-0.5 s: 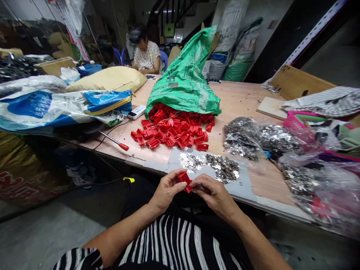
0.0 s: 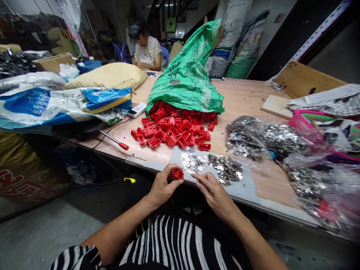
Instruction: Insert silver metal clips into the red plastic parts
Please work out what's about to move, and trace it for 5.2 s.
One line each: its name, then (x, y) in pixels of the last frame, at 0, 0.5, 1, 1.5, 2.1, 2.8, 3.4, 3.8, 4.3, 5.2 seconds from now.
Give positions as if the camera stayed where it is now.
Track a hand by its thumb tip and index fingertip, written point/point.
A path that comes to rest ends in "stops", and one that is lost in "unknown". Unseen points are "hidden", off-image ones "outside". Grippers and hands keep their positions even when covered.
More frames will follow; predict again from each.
red plastic part: (178, 174) (178, 171) (180, 173) (178, 172) (178, 172) (178, 172) (178, 177) (184, 181) (187, 185) hidden
thin metal tool: (195, 177) (186, 177) (185, 177) (185, 177) (184, 177) (184, 177) (189, 182) (193, 182) hidden hidden
left hand: (183, 181)/(182, 169) (181, 177)/(185, 165) (182, 176)/(185, 167) (181, 177)/(183, 167) (181, 176)/(184, 166) (182, 177)/(184, 168) (180, 174)/(179, 173) (180, 175)/(182, 177) (184, 180)/(184, 182) (180, 186)/(181, 188)
right hand: (199, 182)/(190, 176) (191, 178)/(187, 177) (189, 180)/(185, 180) (190, 178)/(186, 179) (189, 176)/(186, 178) (188, 177)/(185, 179) (194, 180)/(187, 173) (191, 186)/(184, 174) (194, 183)/(186, 183) (204, 158)/(202, 156)

